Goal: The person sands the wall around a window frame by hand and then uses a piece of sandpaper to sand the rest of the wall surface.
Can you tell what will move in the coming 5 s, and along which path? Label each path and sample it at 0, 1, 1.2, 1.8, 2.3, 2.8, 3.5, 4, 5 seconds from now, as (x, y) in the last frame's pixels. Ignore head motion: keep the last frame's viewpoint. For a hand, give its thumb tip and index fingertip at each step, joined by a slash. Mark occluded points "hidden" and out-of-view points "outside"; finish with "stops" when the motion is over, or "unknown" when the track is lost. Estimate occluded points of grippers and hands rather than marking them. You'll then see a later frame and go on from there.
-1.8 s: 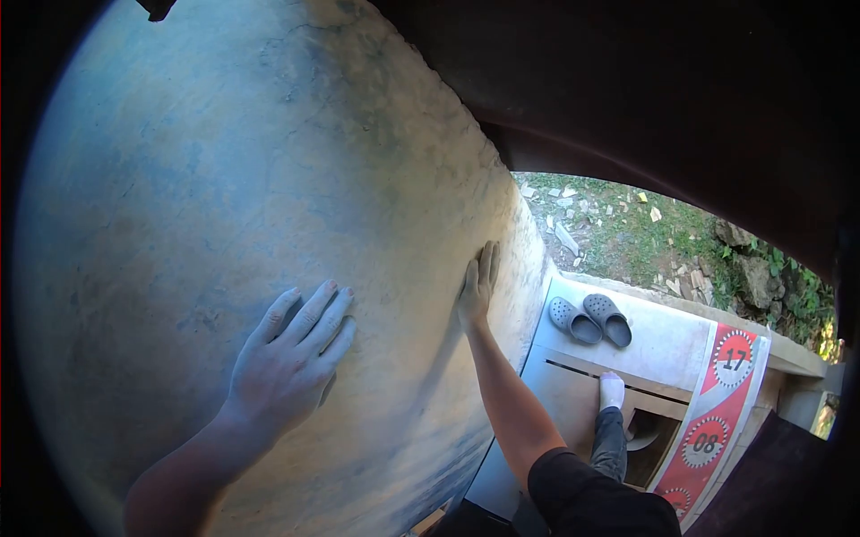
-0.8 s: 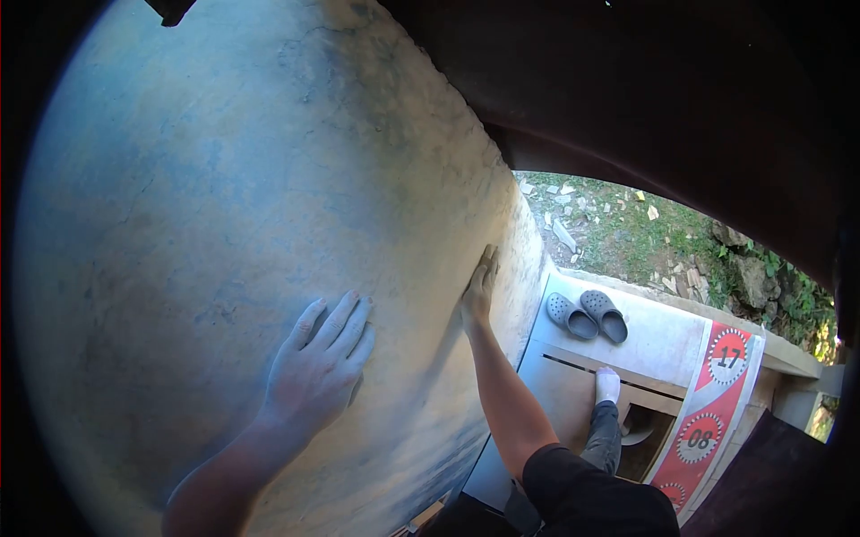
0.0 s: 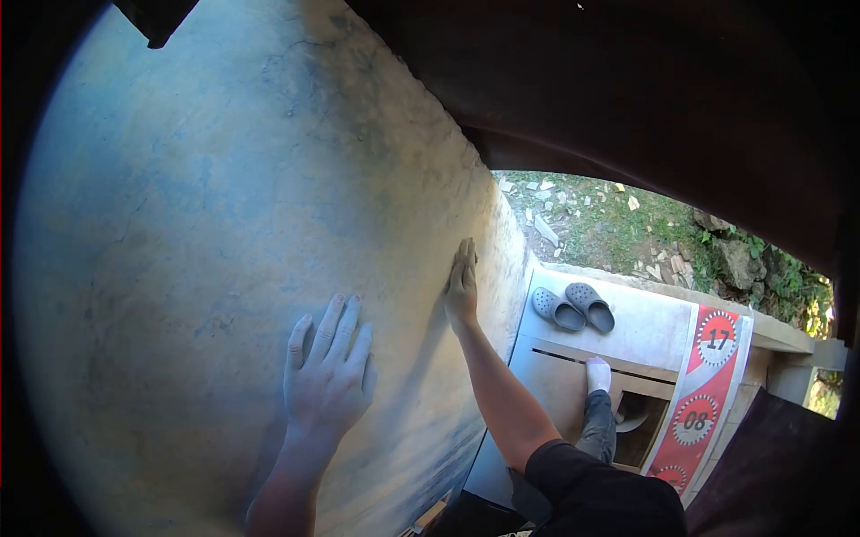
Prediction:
small piece of sandpaper: (464, 255) (450, 253) (418, 295) (451, 267) (451, 259) (459, 243) (440, 225) (426, 247) (449, 254)
left hand: (366, 357)/(362, 329) (384, 361)/(376, 327) (379, 365)/(370, 330) (382, 358)/(377, 322) (385, 349)/(378, 315) (383, 348)/(378, 317) (384, 347)/(379, 315) (386, 346)/(382, 314) (338, 348)/(344, 302)
right hand: (454, 262)/(456, 240) (434, 277)/(437, 253) (407, 316)/(409, 286) (442, 274)/(449, 249) (438, 267)/(441, 241) (448, 249)/(454, 226) (426, 241)/(434, 212) (413, 270)/(418, 237) (438, 264)/(446, 239)

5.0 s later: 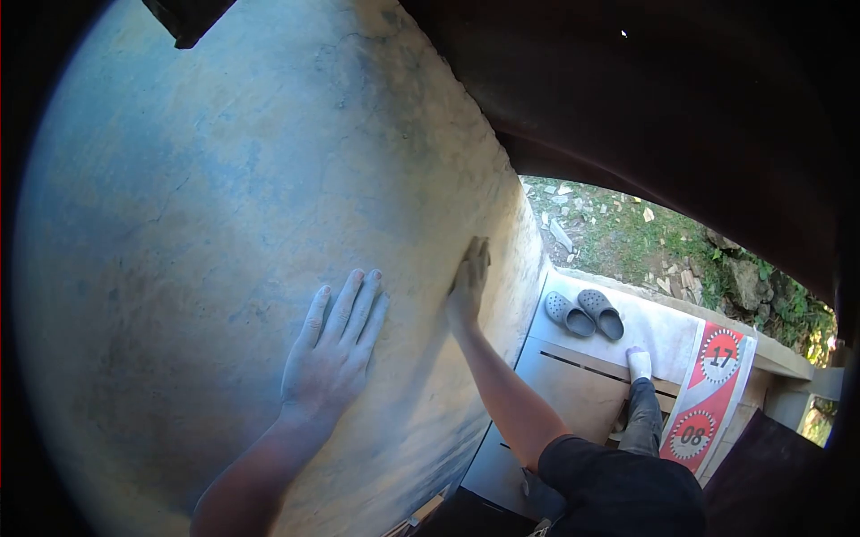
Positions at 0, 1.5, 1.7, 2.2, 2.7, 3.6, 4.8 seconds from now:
small piece of sandpaper: (476, 254) (498, 242) (449, 297) (447, 281) (456, 277) (437, 282) (478, 210)
left hand: (368, 340)/(378, 295) (380, 378)/(384, 344) (385, 373)/(389, 340) (387, 372)/(389, 341) (387, 372)/(389, 341) (380, 379)/(375, 350) (384, 372)/(379, 345)
right hand: (464, 263)/(473, 239) (489, 248)/(496, 227) (440, 318)/(441, 290) (439, 297)/(437, 270) (445, 296)/(440, 271) (427, 308)/(424, 275) (462, 229)/(471, 200)

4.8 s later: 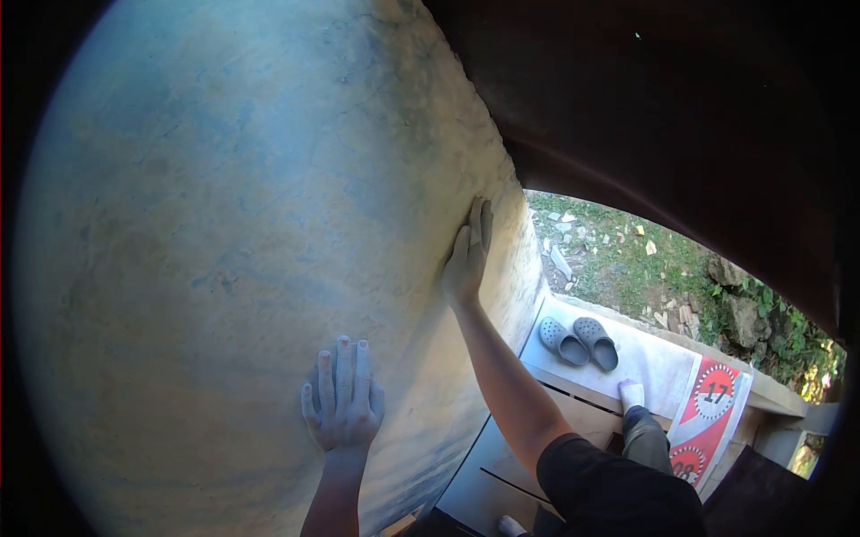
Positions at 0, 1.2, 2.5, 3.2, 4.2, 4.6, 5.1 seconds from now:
small piece of sandpaper: (478, 216) (429, 315) (449, 313) (429, 346) (427, 338) (445, 319) (426, 338)
left hand: (360, 376)/(358, 346) (363, 380)/(364, 348) (358, 435)/(359, 410) (370, 427)/(371, 402) (379, 418)/(381, 394) (380, 419)/(383, 396) (357, 449)/(357, 421)
right hand: (459, 234)/(471, 205) (417, 333)/(417, 302) (433, 326)/(440, 296) (416, 365)/(423, 335) (423, 348)/(427, 322) (431, 340)/(440, 314) (415, 357)/(422, 329)

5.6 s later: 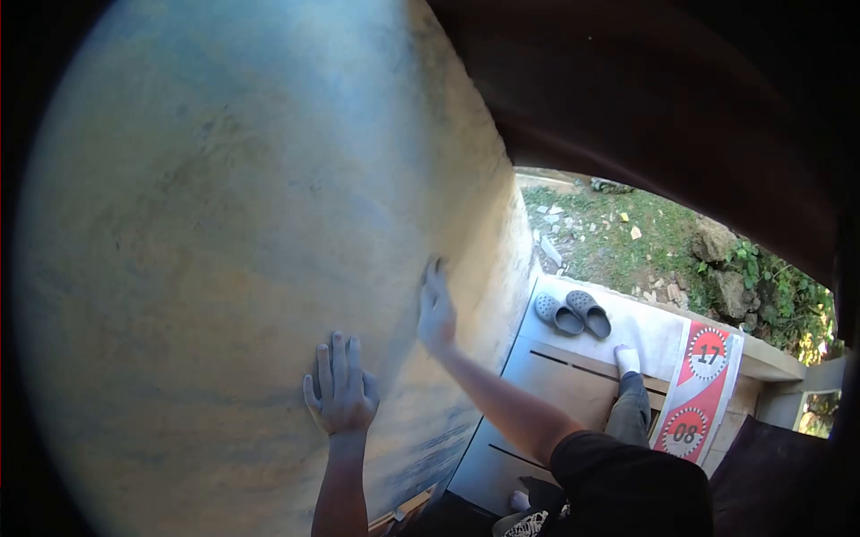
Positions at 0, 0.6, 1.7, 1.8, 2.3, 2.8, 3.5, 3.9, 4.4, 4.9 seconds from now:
small piece of sandpaper: (434, 270) (419, 291) (457, 242) (442, 249) (425, 269) (436, 254) (423, 292) (448, 240) (454, 243) (460, 253)
left hand: (350, 373)/(347, 343) (359, 378)/(356, 348) (389, 337)/(390, 302) (390, 337)/(390, 302) (392, 341)/(390, 305) stops
right hand: (423, 289)/(430, 265) (410, 304)/(414, 278) (447, 245)/(459, 230) (430, 259)/(442, 239) (412, 286)/(422, 260) (427, 267)/(436, 246) (419, 299)/(424, 274) (441, 247)/(450, 231) (446, 249)/(456, 234) (452, 261)/(461, 241)

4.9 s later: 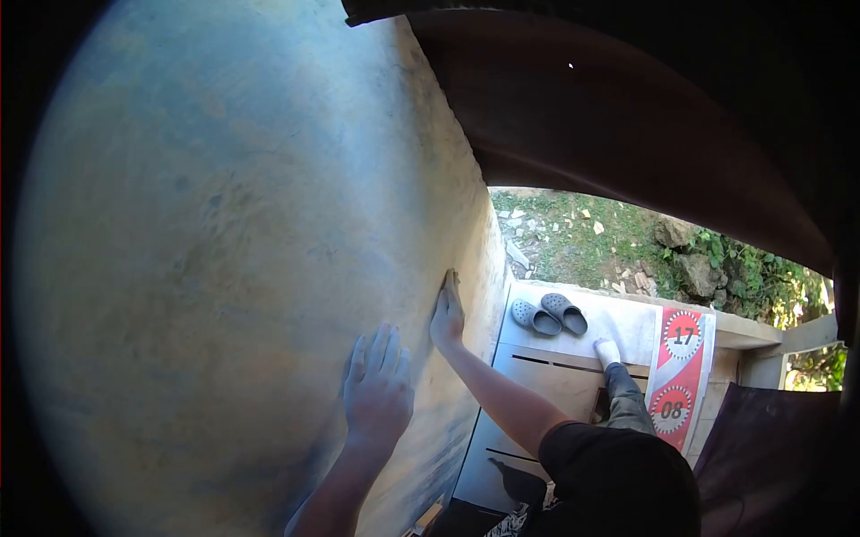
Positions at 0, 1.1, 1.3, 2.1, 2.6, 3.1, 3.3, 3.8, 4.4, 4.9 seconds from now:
small piece of sandpaper: (450, 283) (454, 313) (469, 282) (450, 324) (454, 313) (455, 308) (477, 274) (475, 276) (461, 287) (453, 286)
left hand: (409, 379)/(403, 353) (412, 367)/(411, 346) (413, 367)/(410, 347) (414, 372)/(414, 346) (422, 364)/(421, 342) (428, 363)/(427, 339) (429, 364)/(427, 341) (432, 363)/(430, 341) stops
right hand: (444, 291)/(450, 271) (447, 326)/(449, 305) (456, 295)/(460, 278) (441, 337)/(440, 316) (444, 326)/(446, 305) (445, 321)/(448, 301) (471, 278)/(475, 265) (469, 278)/(473, 266) (450, 298)/(457, 278) (446, 303)/(448, 282)

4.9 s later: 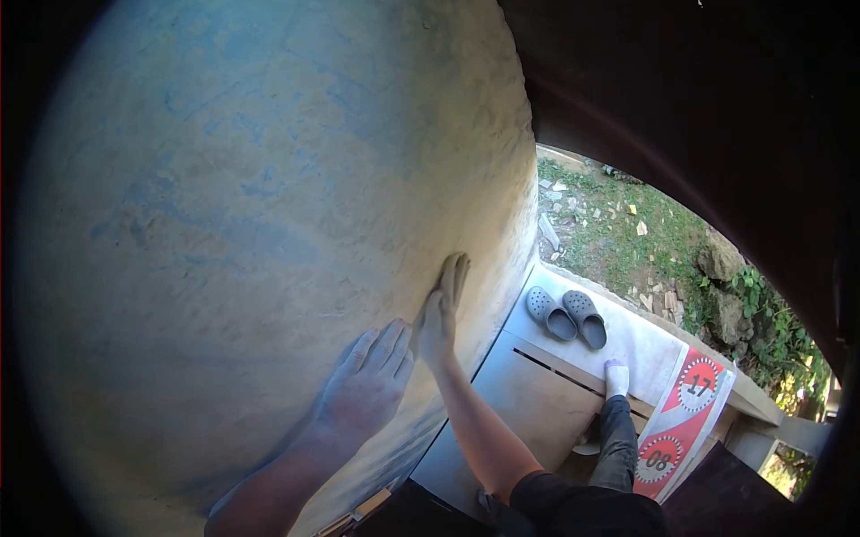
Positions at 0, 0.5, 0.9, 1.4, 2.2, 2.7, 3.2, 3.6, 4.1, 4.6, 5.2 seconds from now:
small piece of sandpaper: (454, 270) (437, 296) (481, 240) (494, 210) (515, 228) (512, 230) (492, 266) (477, 261) (494, 212) (494, 186) (482, 209)
left hand: (397, 382)/(400, 352) (381, 379)/(386, 348) (380, 349)/(391, 315) (386, 342)/(399, 305) (412, 311)/(426, 271) (416, 308)/(429, 274) (420, 313)/(434, 273) (417, 306)/(428, 269) (422, 301)/(430, 265) (372, 289)/(385, 244) (375, 295)/(385, 246)
right hand: (436, 294)/(449, 262) (415, 320)/(429, 283) (468, 250)/(480, 225) (479, 221)/(493, 197) (511, 229)/(512, 217) (505, 234)/(506, 221) (483, 269)/(488, 252) (459, 276)/(468, 248) (477, 226)/(485, 199) (474, 202)/(482, 171) (467, 219)/(475, 188)

